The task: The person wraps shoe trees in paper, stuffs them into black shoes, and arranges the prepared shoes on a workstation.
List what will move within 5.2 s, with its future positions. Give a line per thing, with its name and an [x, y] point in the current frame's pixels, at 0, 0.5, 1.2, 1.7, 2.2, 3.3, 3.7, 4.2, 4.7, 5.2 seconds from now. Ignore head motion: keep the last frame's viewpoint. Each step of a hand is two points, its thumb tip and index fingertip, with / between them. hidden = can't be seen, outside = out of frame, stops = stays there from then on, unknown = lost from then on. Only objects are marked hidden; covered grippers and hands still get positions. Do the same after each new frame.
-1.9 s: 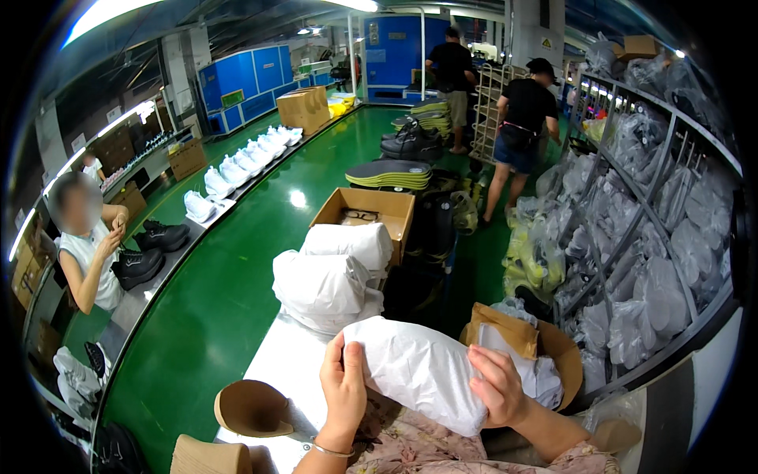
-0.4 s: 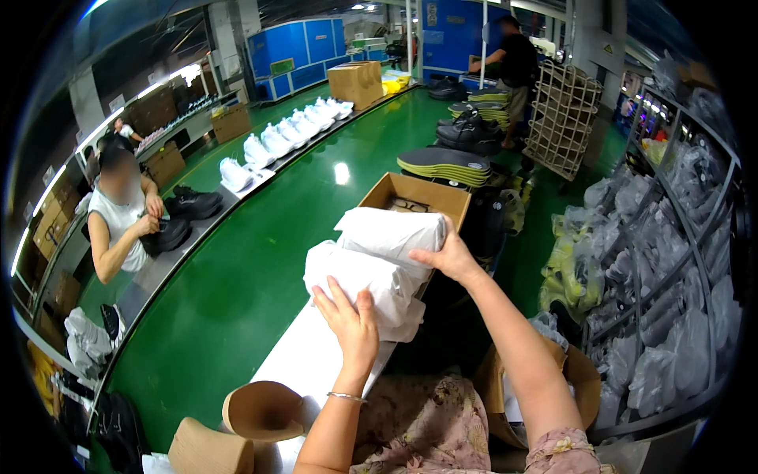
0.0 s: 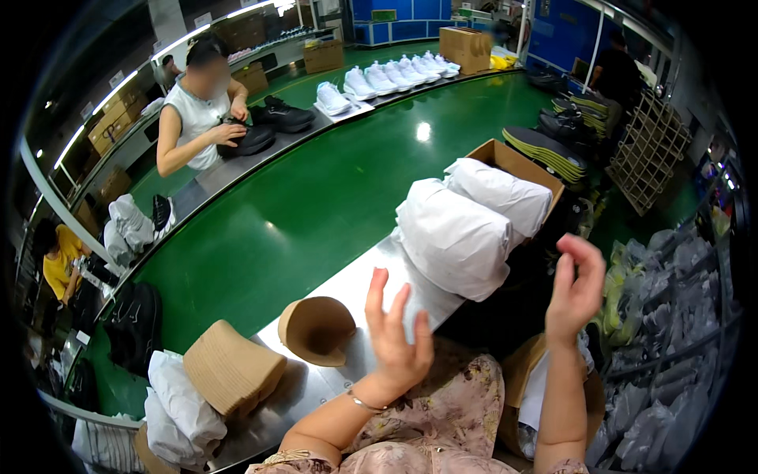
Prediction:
brown cardboard shoe tree: [317, 331] [344, 324] [470, 382] [479, 382] [481, 377] [490, 389] [481, 380] [478, 357] [469, 351] [465, 346]
white wrapping paper sheet: [535, 397] [535, 397] [535, 397] [535, 397] [544, 393] [546, 380] [571, 363] [539, 388] [523, 388] [498, 381]
left hand: [418, 311]/[404, 282] [332, 311]/[317, 295] [451, 352]/[457, 359] [468, 354]/[470, 361] [473, 350]/[471, 359] [486, 368]/[481, 376] [477, 365]/[474, 372] [472, 373]/[468, 370] [461, 363]/[459, 364] [455, 360]/[456, 360]
right hand: [563, 256]/[569, 243] [326, 369]/[330, 340] [499, 383]/[482, 354] [521, 391]/[517, 392] [527, 358]/[526, 368] [542, 374]/[540, 375] [532, 397]/[531, 396] [454, 412]/[456, 411] [450, 412]/[453, 408] [432, 411]/[433, 404]

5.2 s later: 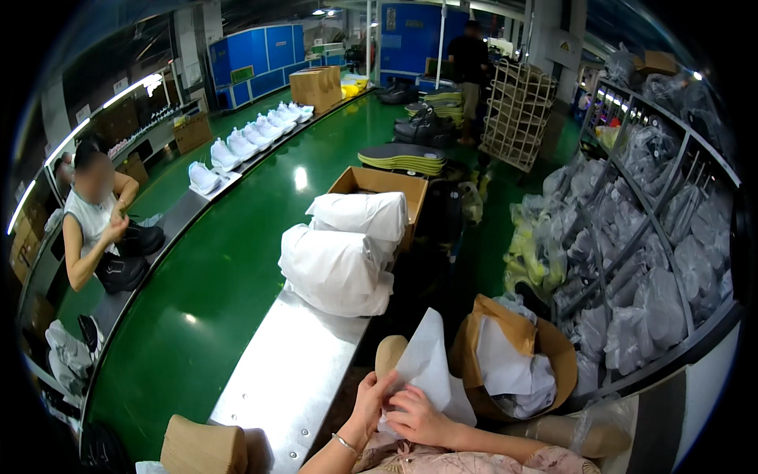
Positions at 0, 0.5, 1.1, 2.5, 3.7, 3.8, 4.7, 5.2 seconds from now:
brown cardboard shoe tree: [392, 358] [413, 359] [409, 359] [413, 372] [409, 372] [407, 367] [408, 346] [397, 367]
white wrapping paper sheet: [426, 373] [434, 398] [442, 393] [424, 380] [426, 390] [425, 384] [418, 350] [408, 368]
left hand: [390, 373]/[392, 373] [411, 384]/[405, 376] [408, 385]/[403, 375] [401, 379]/[405, 367] [393, 389]/[401, 380] [393, 388]/[401, 377] [384, 365]/[392, 360] [371, 355]/[371, 350]
right hand: [392, 424]/[390, 419] [443, 335]/[447, 313] [449, 358]/[432, 350] [410, 382]/[404, 343] [414, 403]/[417, 329] [413, 404]/[418, 326] [396, 381]/[443, 306] [408, 373]/[422, 325]

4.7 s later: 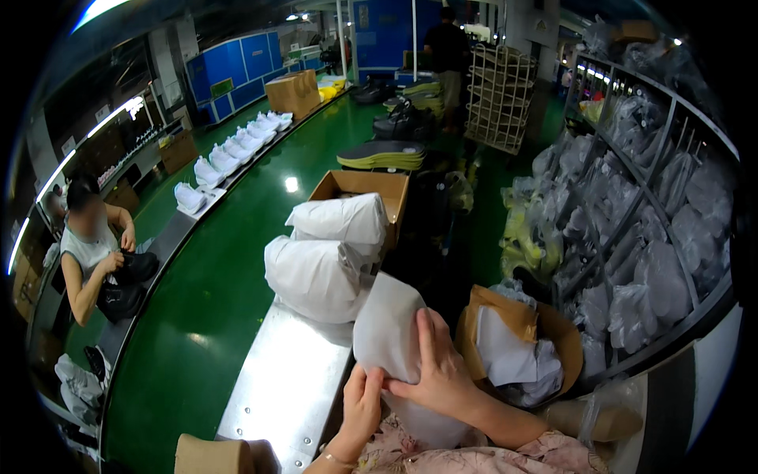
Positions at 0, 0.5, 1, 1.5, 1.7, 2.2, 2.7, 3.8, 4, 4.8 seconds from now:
brown cardboard shoe tree: [397, 350] [390, 370] [387, 382] [394, 375] [393, 376] [394, 380] [384, 381] [380, 369] [375, 367] [372, 376]
white wrapping paper sheet: [400, 355] [395, 373] [391, 387] [398, 381] [396, 382] [394, 380] [384, 381] [380, 369] [375, 367] [372, 376]
left hand: [374, 370]/[383, 365] [363, 361]/[365, 355] [364, 362]/[353, 345] [357, 359]/[371, 345] [349, 361]/[376, 353] [350, 363]/[381, 358] [344, 369]/[361, 367] [339, 372]/[376, 358] [339, 387]/[372, 365] [339, 400]/[368, 368]
right hand: [389, 385]/[426, 308] [399, 376]/[411, 326] [398, 373]/[406, 348] [418, 356]/[416, 351] [420, 355]/[419, 355] [421, 362]/[413, 355] [422, 371]/[410, 368] [419, 351]/[403, 352] [417, 354]/[401, 354] [414, 361]/[395, 356]

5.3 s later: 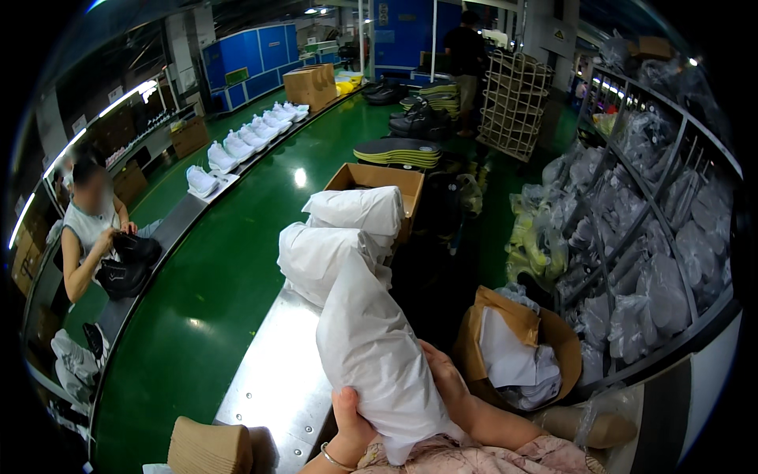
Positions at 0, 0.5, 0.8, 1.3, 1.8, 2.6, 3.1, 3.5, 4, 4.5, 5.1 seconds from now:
brown cardboard shoe tree: [375, 361] [372, 358] [367, 357] [366, 360] [365, 365] [318, 351] [296, 344] [294, 347] [316, 353] [295, 349] [323, 354]
white wrapping paper sheet: [375, 361] [372, 358] [367, 357] [366, 360] [365, 365] [313, 350] [293, 342] [290, 346] [312, 352] [292, 347] [320, 352]
left hand: [340, 387]/[367, 353] [325, 375]/[365, 355] [323, 380]/[357, 354] [319, 382]/[360, 356] [347, 398]/[369, 364] [288, 370]/[317, 334] [277, 371]/[301, 333] [291, 384]/[312, 332] [317, 398]/[348, 339] [297, 390]/[321, 335] [310, 391]/[340, 338]
right hand: [419, 350]/[398, 342] [411, 347]/[390, 340] [402, 355]/[388, 341] unknown

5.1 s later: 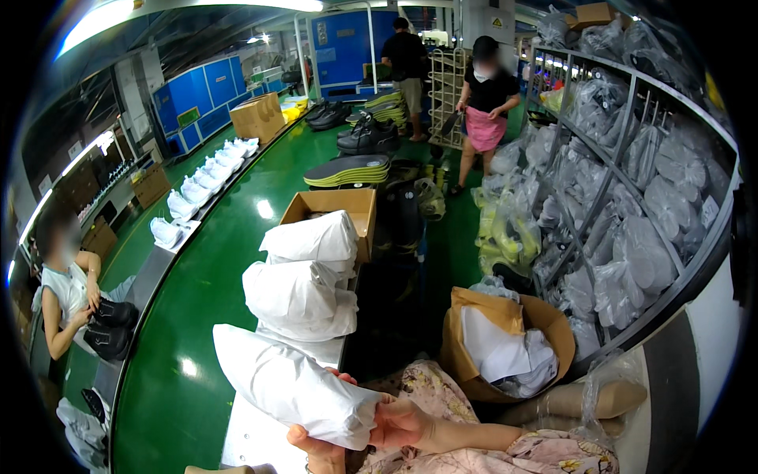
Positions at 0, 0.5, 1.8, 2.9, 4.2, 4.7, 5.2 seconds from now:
brown cardboard shoe tree: [298, 387] [305, 381] [352, 403] [285, 279] [285, 288] stops
white wrapping paper sheet: [296, 386] [303, 380] [352, 403] [285, 279] [285, 288] stops
left hand: [292, 426]/[313, 369] [312, 415]/[319, 373] [276, 380]/[294, 377] [225, 259]/[243, 267] [283, 368]/[288, 362] [362, 410]/[365, 406] [373, 421]/[372, 417]
right hand: [381, 405]/[349, 399] [357, 428]/[367, 356] [391, 430]/[392, 387] [295, 289]/[312, 242] [376, 313]/[361, 289] unknown

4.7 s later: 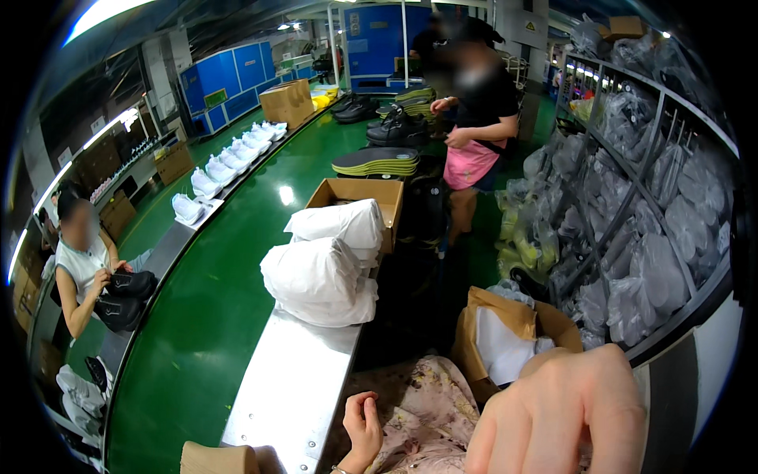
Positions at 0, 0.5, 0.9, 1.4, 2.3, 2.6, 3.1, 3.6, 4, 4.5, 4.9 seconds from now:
left hand: [370, 399]/[373, 396] [379, 413]/[378, 409] [377, 423]/[373, 421] [385, 432]/[375, 431] [373, 423]/[363, 411] [374, 425]/[364, 412] [375, 425]/[361, 411] [381, 425]/[371, 411] [379, 424]/[364, 413] stops

